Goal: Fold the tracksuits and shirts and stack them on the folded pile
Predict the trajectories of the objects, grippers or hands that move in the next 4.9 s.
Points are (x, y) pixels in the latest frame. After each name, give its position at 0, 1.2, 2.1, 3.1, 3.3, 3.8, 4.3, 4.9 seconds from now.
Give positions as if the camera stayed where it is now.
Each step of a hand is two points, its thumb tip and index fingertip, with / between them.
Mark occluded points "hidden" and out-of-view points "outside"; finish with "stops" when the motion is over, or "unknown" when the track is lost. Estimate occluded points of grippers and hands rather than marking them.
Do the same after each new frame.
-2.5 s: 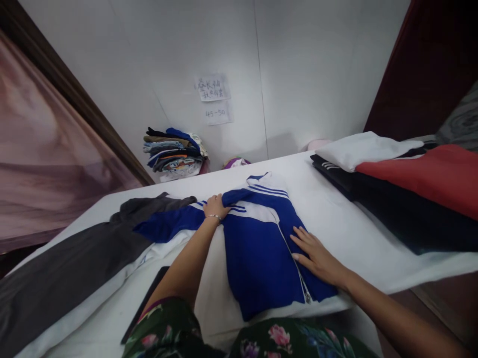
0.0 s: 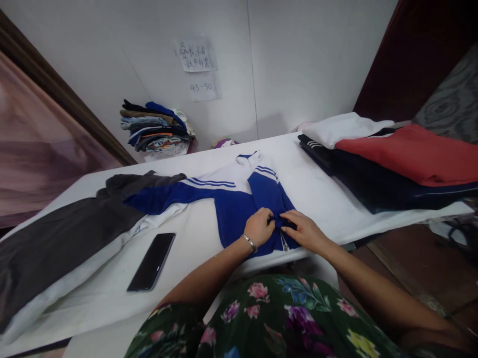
blue and white tracksuit jacket: (254, 204) (257, 209) (255, 208) (254, 211) (250, 213) (248, 217) (252, 212) (263, 207)
left hand: (273, 221)/(274, 218) (283, 221)/(276, 206) (287, 219)/(278, 207) (127, 191)/(126, 193) (136, 164)/(136, 167) (191, 176)/(197, 176) (227, 228)/(223, 223) (251, 218)/(248, 217)
right hand: (284, 227)/(277, 216) (258, 173)/(263, 163) (255, 180)/(257, 173) (253, 179)/(256, 175) (227, 170)/(230, 163) (206, 142)/(205, 145) (213, 110)/(211, 118) (244, 96)/(240, 99)

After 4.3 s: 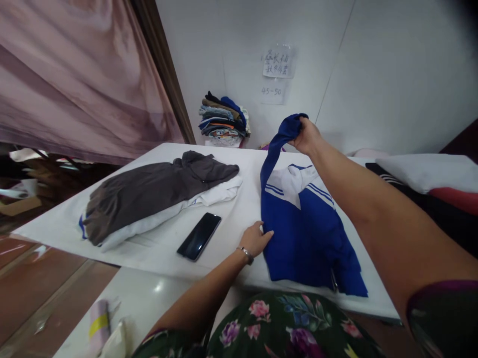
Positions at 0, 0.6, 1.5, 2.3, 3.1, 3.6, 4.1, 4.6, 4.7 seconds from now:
blue and white tracksuit jacket: (305, 227) (320, 227) (323, 225) (320, 222) (318, 222) (318, 222) (317, 223) (309, 231) (309, 232)
left hand: (272, 231)/(266, 224) (302, 233)/(298, 230) (320, 226)/(309, 213) (286, 216)/(290, 213) (301, 230)/(301, 223) (283, 240)/(301, 226) (286, 235)/(304, 230) (277, 243)/(291, 238) (276, 242)/(292, 236)
right hand: (299, 114)/(293, 121) (339, 106)/(332, 109) (366, 120)/(360, 124) (327, 255)/(307, 234) (322, 250)/(312, 234) (358, 256)/(349, 231) (343, 244)/(329, 235) (333, 257)/(319, 242) (334, 257)/(320, 240)

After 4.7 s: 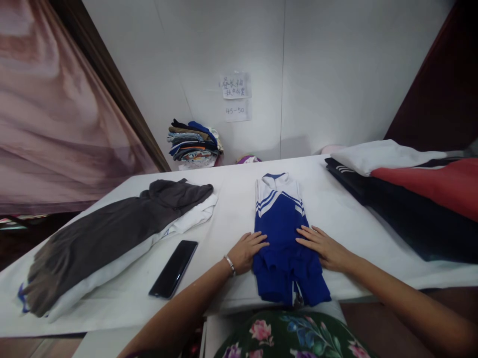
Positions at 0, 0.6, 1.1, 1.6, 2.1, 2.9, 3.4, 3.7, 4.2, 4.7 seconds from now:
blue and white tracksuit jacket: (285, 235) (285, 234) (287, 235) (282, 235) (249, 246) (250, 247) (261, 237) (269, 233) (274, 231) (276, 226)
left hand: (256, 254)/(270, 243) (254, 238)/(252, 229) (265, 237)/(255, 235) (256, 252)/(253, 230) (207, 254)/(219, 236) (207, 257)/(218, 239) (220, 231)/(231, 214) (232, 219)/(243, 210) (273, 209)/(274, 205) (319, 220)/(315, 220)
right hand: (312, 254)/(296, 240) (316, 219)/(314, 205) (292, 191)/(304, 185) (298, 195)/(312, 184) (316, 211)/(328, 203) (282, 192)/(290, 185) (317, 197)/(318, 192) (335, 203)/(335, 204) (342, 211)/(345, 207) (353, 214)/(346, 208)

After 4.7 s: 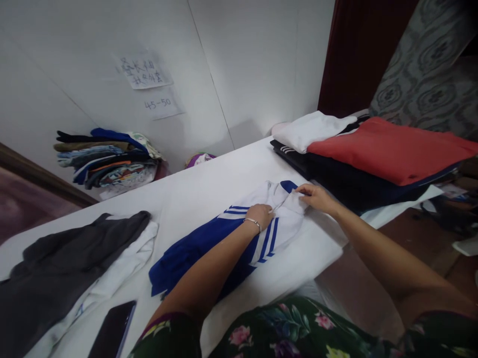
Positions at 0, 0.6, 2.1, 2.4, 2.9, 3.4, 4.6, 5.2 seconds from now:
blue and white tracksuit jacket: (233, 239) (231, 237) (231, 243) (234, 242) (239, 249) (237, 248) (231, 247) (232, 245)
left hand: (274, 214)/(271, 214) (269, 212)/(268, 212) (252, 243)/(247, 234) (250, 242)/(248, 238) (176, 279)/(172, 269) (170, 287)/(169, 281) unknown
right hand: (301, 199)/(294, 194) (297, 197)/(289, 193) (270, 193)/(262, 191) (272, 193)/(266, 194) (252, 221)/(243, 215) (252, 242)/(244, 230) (249, 218)/(247, 203) (269, 182)/(270, 179)

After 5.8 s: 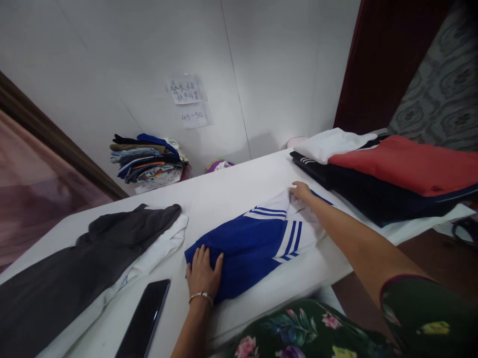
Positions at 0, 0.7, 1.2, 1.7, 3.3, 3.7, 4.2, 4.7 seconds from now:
blue and white tracksuit jacket: (255, 242) (255, 239) (253, 241) (254, 239) (261, 239) (269, 236) (266, 238) (265, 240)
left hand: (219, 255)/(209, 247) (219, 255)/(209, 248) (217, 253)/(209, 245) (262, 261)/(261, 249) (215, 257)/(209, 248) (193, 269)/(183, 268) (197, 253)/(198, 267) (204, 251)/(198, 251)
right hand: (290, 188)/(292, 184) (283, 195)/(282, 188) (309, 186)/(306, 183) (326, 212)/(320, 209) (266, 234)/(259, 214) (258, 252)/(253, 235) (244, 249)/(238, 231) (239, 262)/(235, 245)

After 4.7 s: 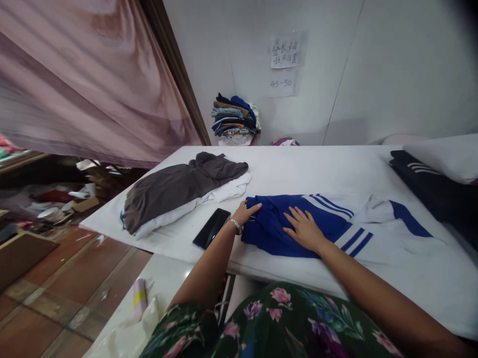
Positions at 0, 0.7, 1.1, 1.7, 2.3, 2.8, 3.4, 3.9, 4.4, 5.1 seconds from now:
blue and white tracksuit jacket: (317, 225) (319, 221) (346, 211) (366, 222) (363, 223) (369, 222) (366, 223) (358, 225) stops
left hand: (261, 204)/(254, 202) (274, 185)/(261, 179) (348, 166)/(332, 160) (394, 203)/(380, 193) (325, 186)/(323, 183) (325, 188)/(324, 191) (322, 187)/(321, 188) (326, 196)/(313, 182) (321, 187)/(308, 187) (326, 195)/(313, 192)
right hand: (284, 228)/(283, 214) (289, 207)/(285, 193) (370, 196)/(347, 191) (418, 216)/(402, 214) (416, 220)/(409, 213) (338, 257)/(329, 243) (333, 258)/(327, 253) (368, 216)/(375, 204) (391, 207)/(401, 199) (389, 206)/(399, 198)

